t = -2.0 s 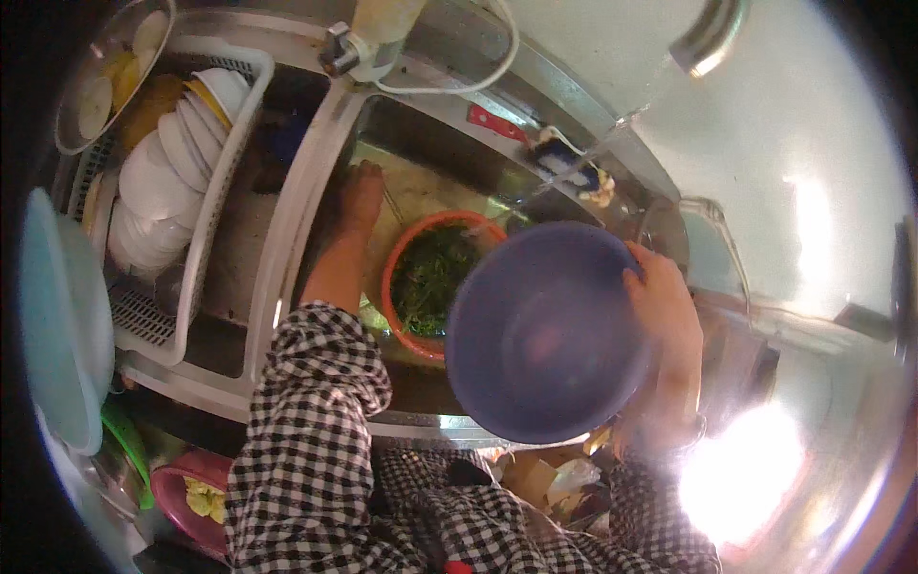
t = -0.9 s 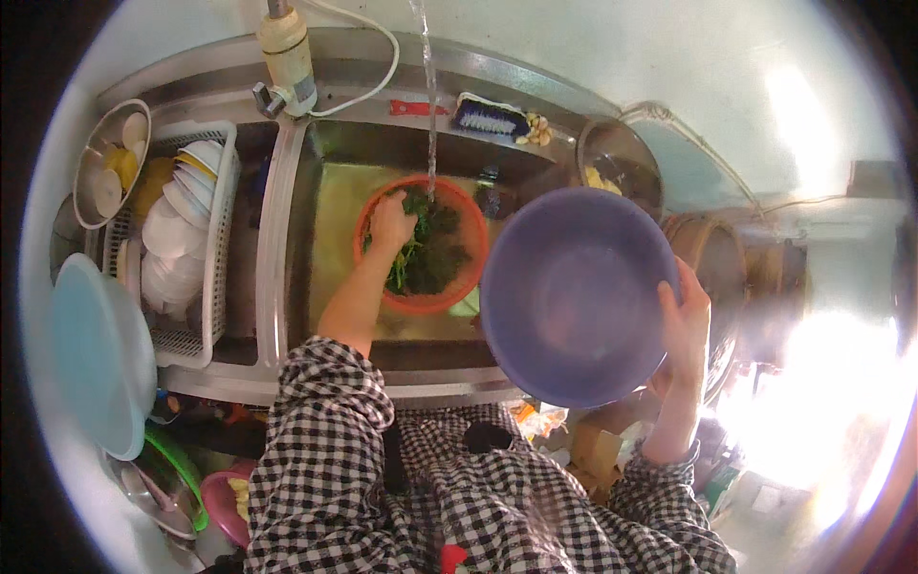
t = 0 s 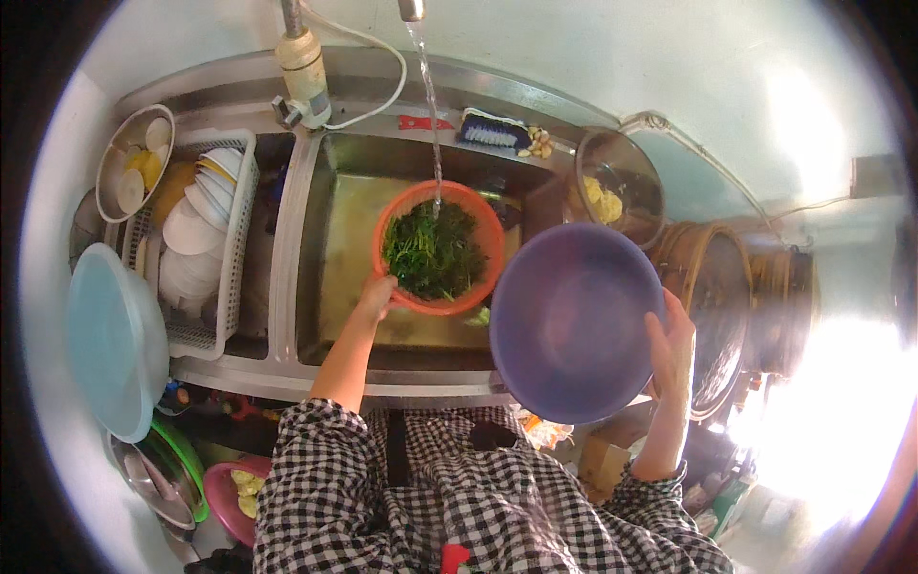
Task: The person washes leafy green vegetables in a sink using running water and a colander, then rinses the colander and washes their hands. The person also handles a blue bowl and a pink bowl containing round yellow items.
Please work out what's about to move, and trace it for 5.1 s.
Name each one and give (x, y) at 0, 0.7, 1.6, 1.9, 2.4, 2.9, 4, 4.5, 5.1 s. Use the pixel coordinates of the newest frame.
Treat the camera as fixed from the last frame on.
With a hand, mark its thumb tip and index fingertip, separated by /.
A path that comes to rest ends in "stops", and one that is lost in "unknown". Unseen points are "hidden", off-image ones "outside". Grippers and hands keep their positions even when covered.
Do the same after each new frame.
blue plastic basin: (577, 323) (614, 302) (438, 189) (427, 146) (444, 159) (390, 199) (401, 217) (410, 147) (432, 131)
orange plastic colander: (438, 248) (450, 151) (404, 292) stops
leafy green vegetables: (435, 251) (441, 150) (415, 244) (407, 278) stops
dark dishcloth: hidden (480, 288) (480, 288) (480, 288) (480, 288) (475, 299) (415, 137) (422, 196) (445, 197)
left hand: (393, 276)/(389, 271) (391, 201)/(386, 176) (325, 258)/(351, 256) (384, 229)/(371, 212) (383, 209)/(371, 198) (337, 259)/(328, 236) (325, 234)/(338, 209) (363, 230)/(352, 203) (410, 212)/(396, 191)
right hand: (653, 319)/(658, 291) (710, 319)/(722, 286) (533, 207)/(536, 179) (489, 207)/(494, 187) (517, 217)/(503, 205) (475, 291)/(469, 280) (409, 140)/(420, 120) (429, 208)/(431, 208) (473, 194)/(474, 191)

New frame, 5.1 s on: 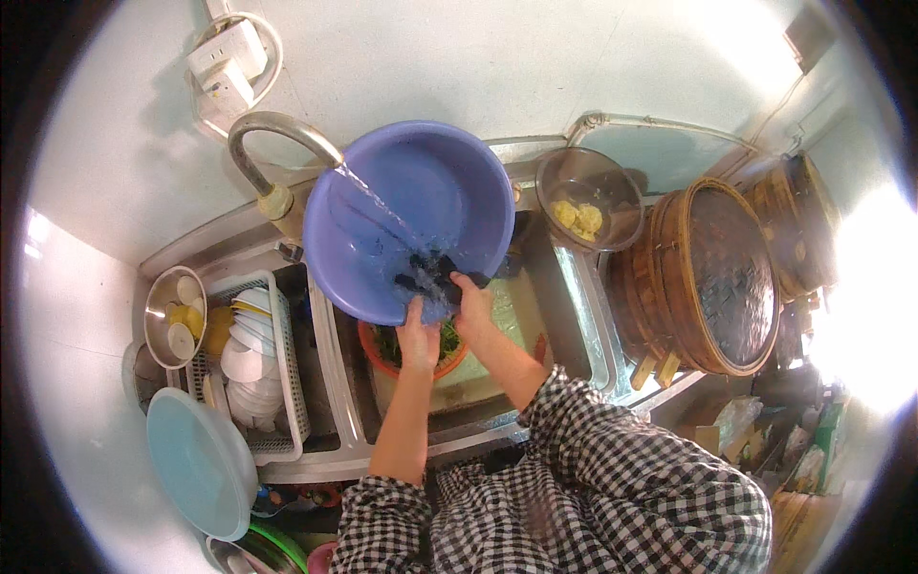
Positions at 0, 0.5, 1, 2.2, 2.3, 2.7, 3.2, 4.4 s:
blue plastic basin: (409, 224) (427, 227) (425, 230) (437, 299) (436, 297) (459, 306) (454, 261) (396, 263)
dark dishcloth: (435, 277) (472, 271) (447, 293) (448, 274) (453, 275) (415, 284) (477, 322) (393, 251)
left hand: (416, 296)/(401, 282) (416, 301)/(406, 285) (426, 309)/(419, 296) (424, 363)/(416, 343) (422, 363)/(414, 341) (431, 363)/(427, 346) (401, 302)/(380, 255) (396, 277)/(387, 259)
right hand: (462, 262)/(464, 258) (472, 276)/(475, 265) (464, 293)/(465, 285) (448, 288)/(442, 282) (458, 296)/(452, 289) (422, 288)/(419, 283) (480, 330)/(477, 319) (391, 269)/(385, 232)

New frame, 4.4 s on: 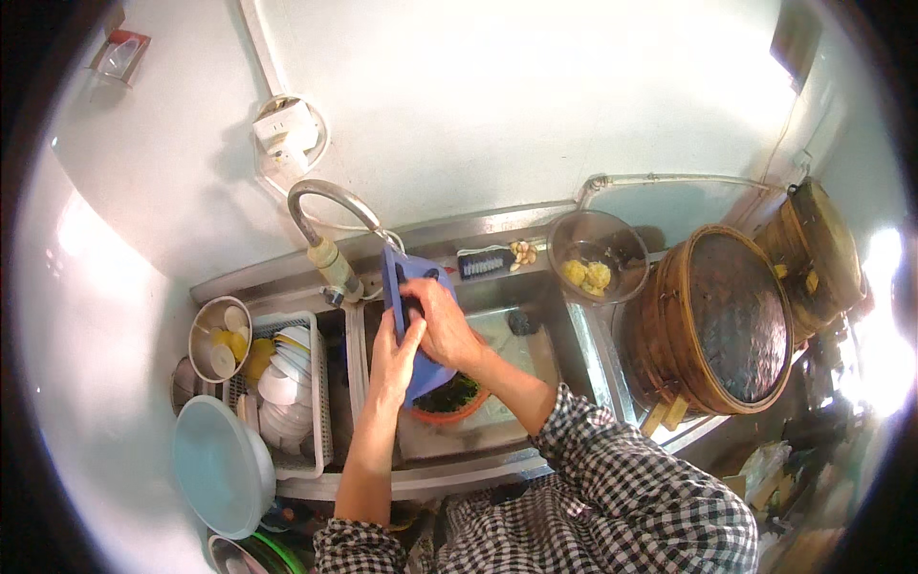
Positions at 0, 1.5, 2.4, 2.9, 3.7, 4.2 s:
blue plastic basin: (419, 309) (395, 337) (415, 333) (424, 355) (424, 339) (461, 304)
dark dishcloth: (416, 297) (460, 330) (429, 341) (469, 302) (534, 367) (540, 374)
left hand: (418, 318)/(412, 306) (330, 358)/(345, 345) (347, 351)/(368, 334) (359, 356)/(379, 349) (352, 359)/(373, 346) (405, 342)/(421, 338)
right hand: (414, 313)/(410, 282) (459, 328)/(461, 304) (414, 380)/(404, 348) (466, 286)/(454, 286) (521, 343)/(524, 333) (534, 272)/(519, 276)

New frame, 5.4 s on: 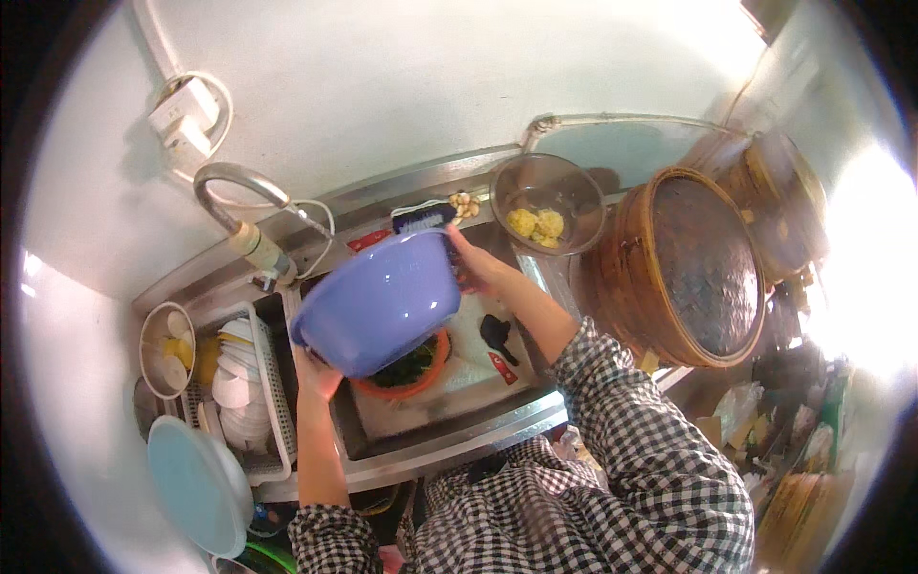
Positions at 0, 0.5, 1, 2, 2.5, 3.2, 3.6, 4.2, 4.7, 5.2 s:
blue plastic basin: (379, 304) (403, 262) (409, 282) (163, 398) (176, 494) (194, 494) stops
orange plastic colander: (404, 372) (404, 372) (404, 372) (404, 372) (404, 372) (410, 325) (403, 327) (415, 323) (415, 347) (419, 342)
leafy green vegetables: (404, 367) (404, 367) (404, 367) (404, 367) (404, 367) (410, 329) (403, 322) (408, 328) (403, 349) (410, 338)
left hand: (300, 331)/(329, 320) (347, 318)/(342, 303) (346, 359)/(315, 320) (209, 502)/(203, 494) (192, 539)/(203, 531) (206, 548)/(214, 543) (255, 452)/(254, 441) (395, 365)/(386, 365) (399, 387)/(392, 380) (412, 332)/(391, 335)
right hand: (450, 225)/(436, 247) (477, 218)/(462, 220) (477, 272)/(472, 258) (440, 332)/(426, 312) (411, 373)/(390, 339) (438, 307)/(442, 293) (437, 287)/(423, 294) (433, 309)/(437, 290) (433, 352)/(431, 312) (425, 328)/(431, 307)

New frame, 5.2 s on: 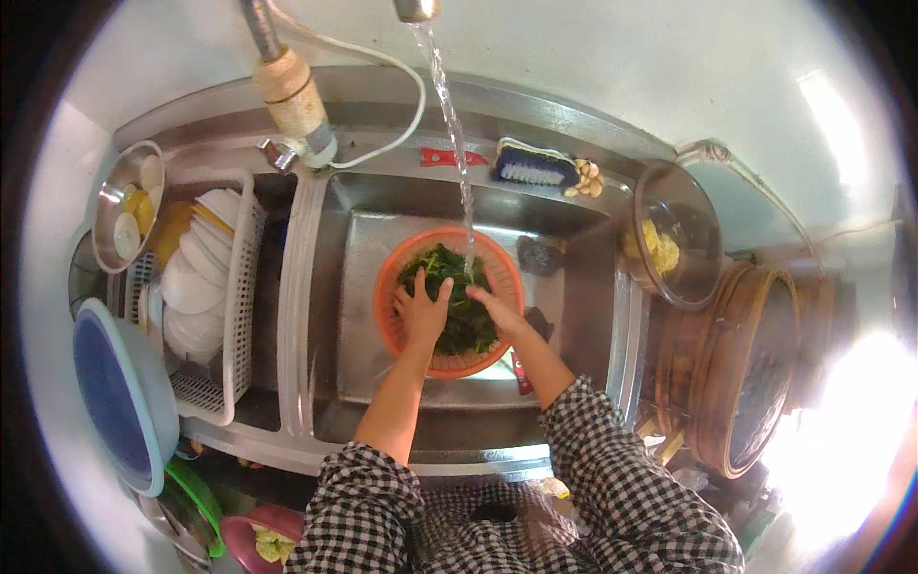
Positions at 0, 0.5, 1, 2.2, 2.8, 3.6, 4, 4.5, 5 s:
leafy green vegetables: (453, 301) (456, 290) (462, 315) (456, 315) (435, 313) (464, 302) (455, 313) (483, 305) (475, 324)
left hand: (446, 285)/(416, 275) (447, 278)/(431, 260) (448, 269)/(440, 271) (428, 303)/(414, 264) (388, 283)/(370, 268) (436, 299)/(439, 265) (441, 295)/(404, 240) (463, 273)/(455, 240) (455, 295)/(454, 257)
right hand: (466, 289)/(477, 264) (462, 294)/(468, 280) (456, 274)/(463, 278) (494, 285)/(477, 261) (494, 275)/(475, 246) (506, 265)/(501, 217) (472, 268)/(472, 239) (496, 237)/(488, 220) (436, 281)/(495, 228)

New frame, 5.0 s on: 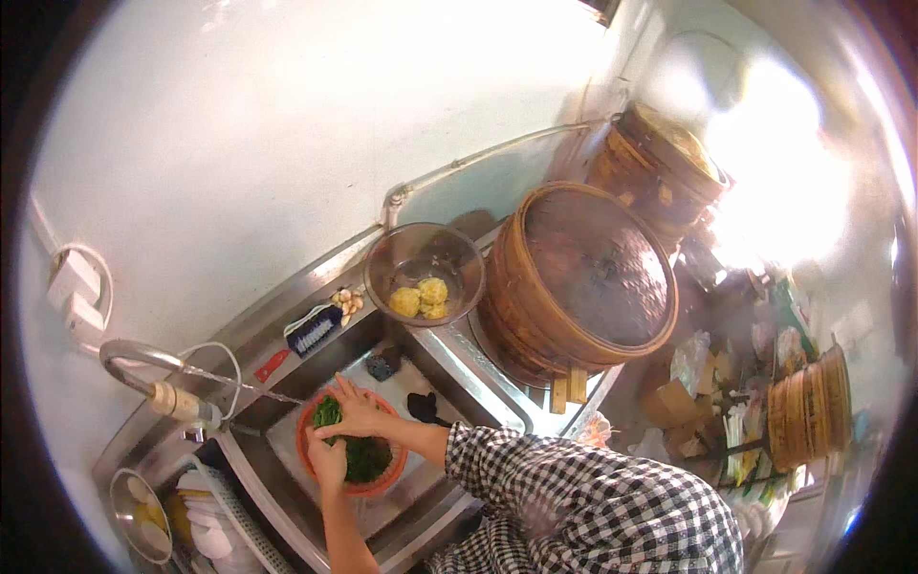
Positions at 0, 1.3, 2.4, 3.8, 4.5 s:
leafy green vegetables: (353, 445) (325, 439) (353, 456) (348, 465) (345, 467)
left hand: (340, 437)/(320, 417) (311, 414)/(292, 367) (316, 400)/(312, 400) (314, 464)/(296, 441) (337, 459)/(331, 461)
right hand: (321, 438)/(330, 380) (315, 436)/(312, 434) (314, 438)/(321, 434) (329, 455)/(286, 422) (329, 448)/(294, 455)

